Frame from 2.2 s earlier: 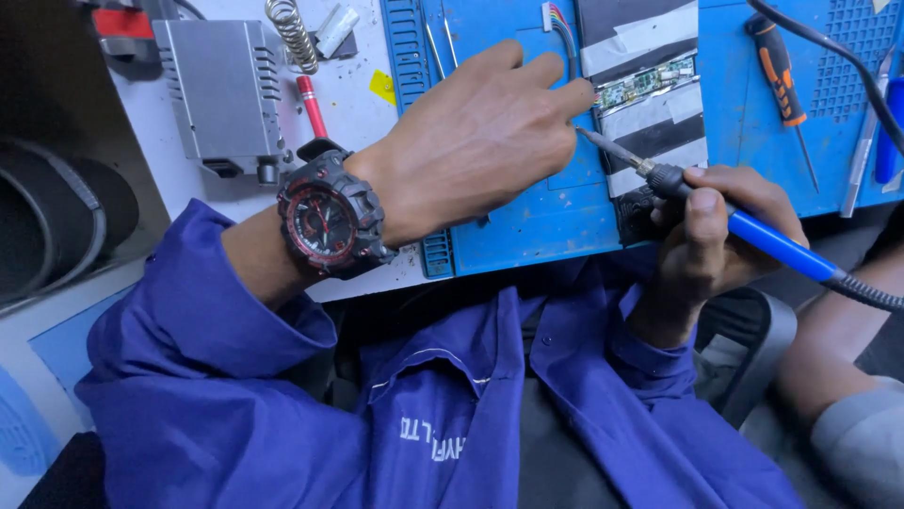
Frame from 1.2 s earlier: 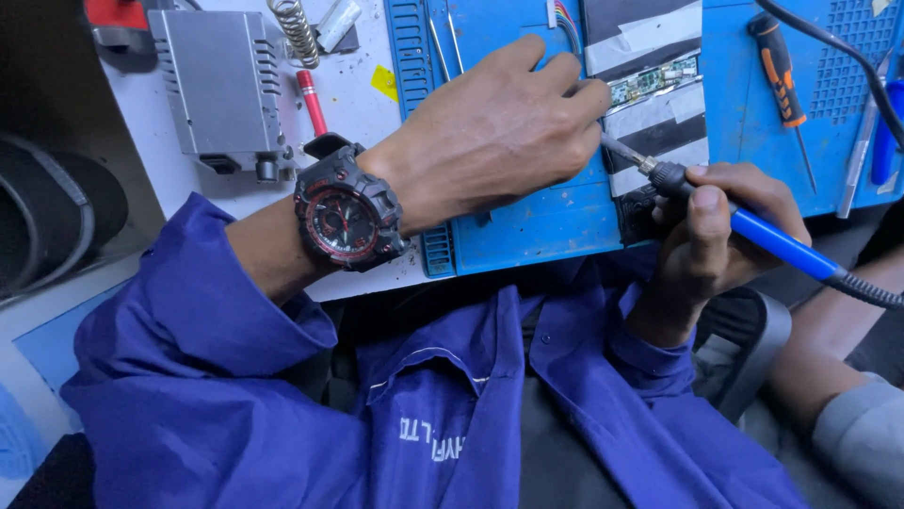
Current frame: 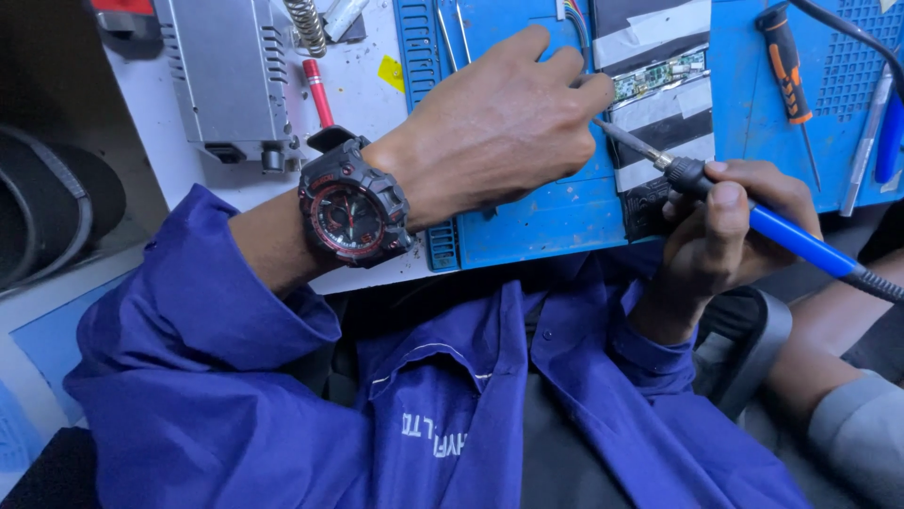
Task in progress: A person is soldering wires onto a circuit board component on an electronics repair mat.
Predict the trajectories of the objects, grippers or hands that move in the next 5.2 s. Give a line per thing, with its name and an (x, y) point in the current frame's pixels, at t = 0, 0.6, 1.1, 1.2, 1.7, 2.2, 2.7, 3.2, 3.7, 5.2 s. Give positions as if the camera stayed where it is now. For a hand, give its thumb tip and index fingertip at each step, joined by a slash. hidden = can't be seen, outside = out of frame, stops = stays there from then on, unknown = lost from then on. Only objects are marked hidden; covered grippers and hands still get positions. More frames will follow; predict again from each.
blue-handled soldering iron: (740, 209) (734, 214) (734, 209) (735, 211) (809, 228) (838, 195) (836, 198) (836, 200) (833, 198) (828, 192)
left hand: (558, 110)/(531, 154) (560, 111)/(530, 155) (552, 108)/(522, 151) (553, 111)/(524, 145) (600, 107)/(577, 104) (624, 132)/(637, 110) (615, 128)/(652, 111) (611, 119)/(637, 121) (601, 121)/(646, 124) (596, 91)/(590, 107)
right hand: (729, 189)/(726, 177) (719, 192)/(717, 179) (724, 183)/(707, 171) (723, 181)/(703, 170) (815, 216)/(791, 208) (840, 181)/(809, 175) (835, 180)/(802, 179) (831, 180)/(796, 179) (828, 180)/(799, 181) (834, 176)/(808, 176)

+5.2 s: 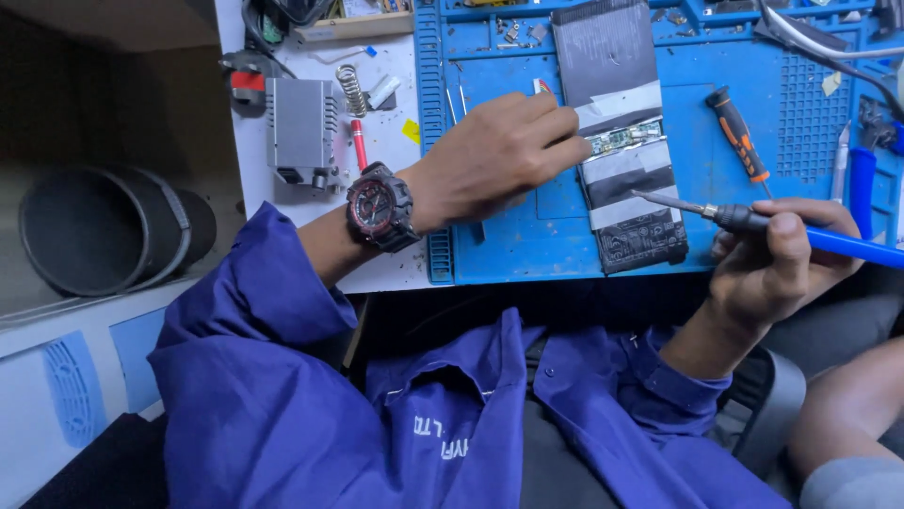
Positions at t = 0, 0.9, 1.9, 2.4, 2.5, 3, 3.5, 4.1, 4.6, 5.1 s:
blue-handled soldering iron: (785, 230) (787, 233) (698, 213) (700, 213) (701, 214) (697, 218) (698, 211) (684, 229) (695, 234) (725, 234)
left hand: (563, 139)/(562, 151) (563, 141)/(550, 169) (546, 153)/(527, 176) (560, 152)/(535, 165) (568, 162)/(540, 163) (549, 148)/(535, 163) (551, 154)/(533, 167) (563, 156)/(541, 164) (562, 151)/(540, 165) (553, 151)/(540, 164)
right hand: (783, 215)/(771, 218) (790, 220)/(782, 223) (683, 193)/(677, 191) (684, 193)/(676, 189) (682, 194)/(675, 190) (682, 198)/(676, 191) (680, 192)/(674, 188) (660, 211)/(656, 203) (682, 212)/(676, 209) (722, 217)/(711, 216)

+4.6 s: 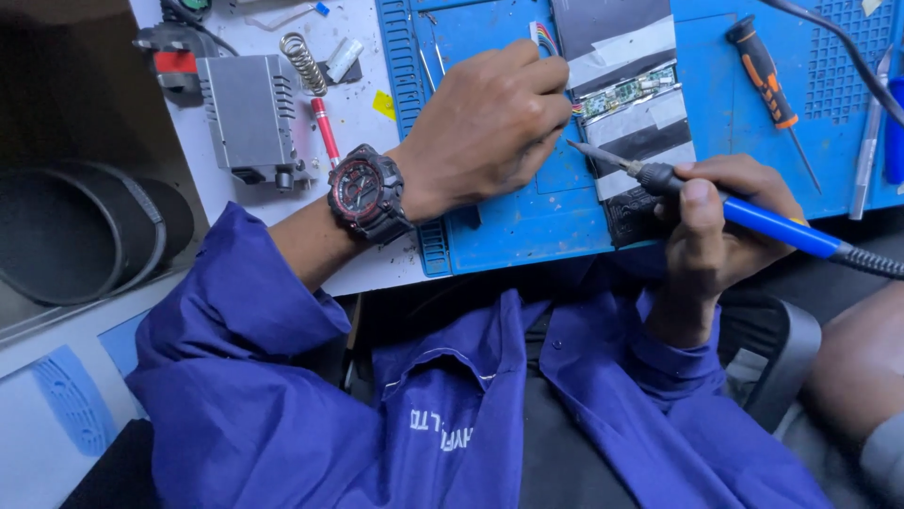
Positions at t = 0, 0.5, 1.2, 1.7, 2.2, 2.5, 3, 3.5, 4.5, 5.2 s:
blue-handled soldering iron: (713, 202) (747, 198) (747, 198) (752, 201) (742, 200) (738, 205) (747, 210) (754, 210) (753, 213) (740, 203)
left hand: (554, 115)/(531, 134) (543, 116)/(530, 133) (528, 110)/(532, 130) (520, 105)/(524, 126) (527, 114)/(515, 141) (522, 137)/(532, 143) (581, 157)/(588, 137) (580, 160)/(588, 137) (578, 160)/(587, 140) (539, 127)/(548, 126)
right hand: (698, 179)/(689, 173) (745, 180)/(729, 176) (757, 181)/(756, 178) (758, 187)/(760, 187) (752, 187)/(750, 185) (739, 193)/(749, 189) (745, 191)/(719, 188) (754, 192)/(722, 189) (748, 198)/(722, 193) (704, 181)/(724, 169)

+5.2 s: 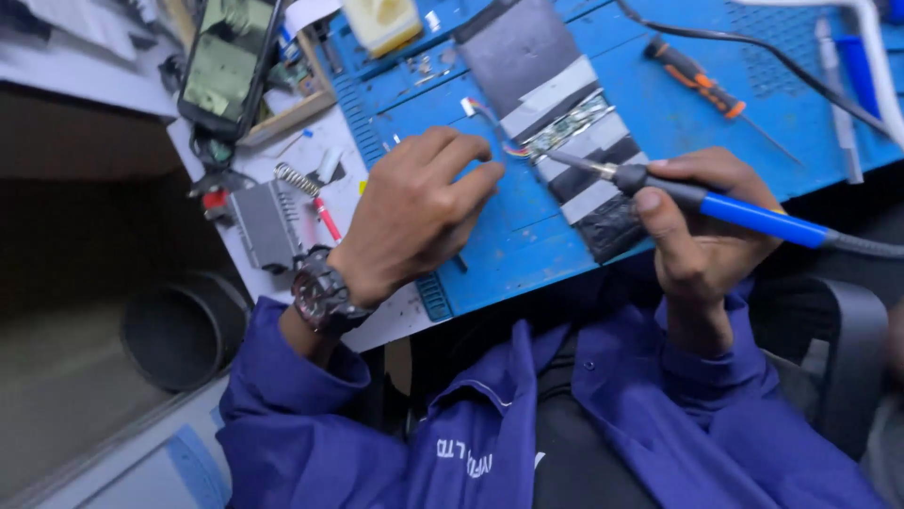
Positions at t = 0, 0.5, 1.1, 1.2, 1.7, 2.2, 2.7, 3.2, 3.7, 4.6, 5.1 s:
blue-handled soldering iron: (689, 198) (670, 196) (676, 194) (677, 194) (682, 193) (680, 194) (685, 192) (685, 193) (684, 194) (684, 194) (674, 203)
left hand: (481, 174)/(491, 170) (495, 173)/(489, 179) (487, 159)/(493, 172) (492, 157)/(496, 168) (497, 161)/(498, 170) (487, 164)/(492, 169) (502, 160)/(499, 171) (511, 161)/(501, 171) (513, 159)/(502, 165) (512, 158)/(496, 171) (502, 167)/(491, 171)

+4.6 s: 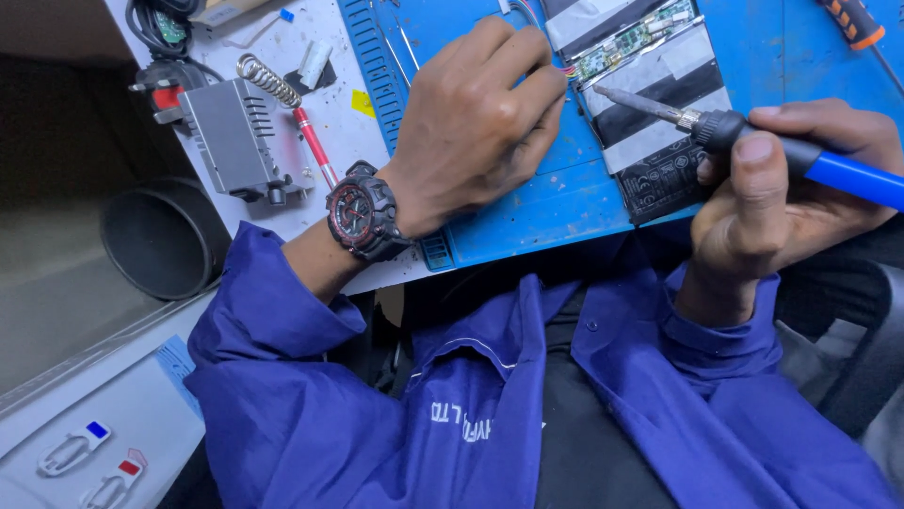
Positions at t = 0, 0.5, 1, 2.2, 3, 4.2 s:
blue-handled soldering iron: (791, 157) (772, 168) (743, 175) (756, 174) (788, 157) (725, 163)
left hand: (560, 81)/(537, 97) (544, 92)/(529, 97) (534, 95)/(508, 118) (541, 89)/(516, 113) (553, 81)/(533, 98) (518, 94)/(529, 99)
right hand: (760, 137)/(772, 124) (736, 151)/(760, 137) (702, 159)/(732, 143) (726, 158)/(743, 143) (767, 150)/(776, 122) (687, 148)/(708, 131)

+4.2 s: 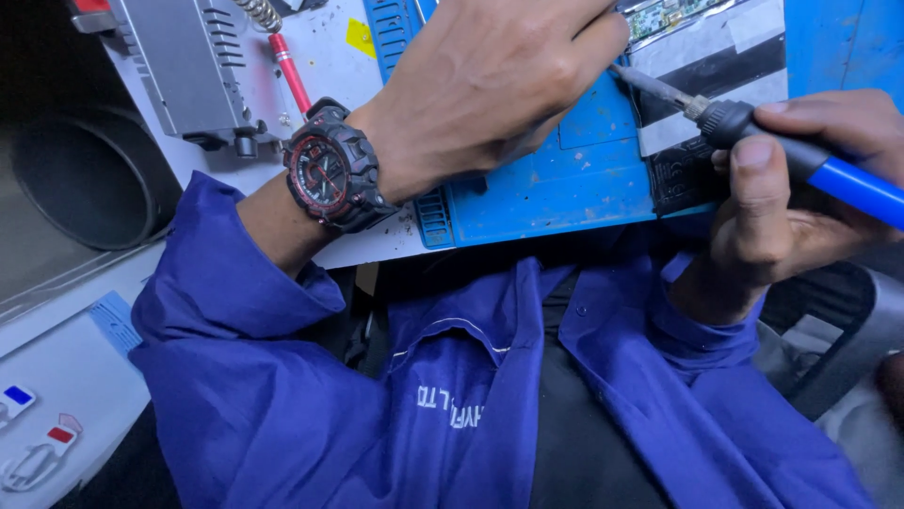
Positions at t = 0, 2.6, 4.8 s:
blue-handled soldering iron: (797, 160) (806, 142) (701, 225)
right hand: (760, 138)/(777, 119) (752, 154)/(749, 120) (692, 189)/(690, 182)

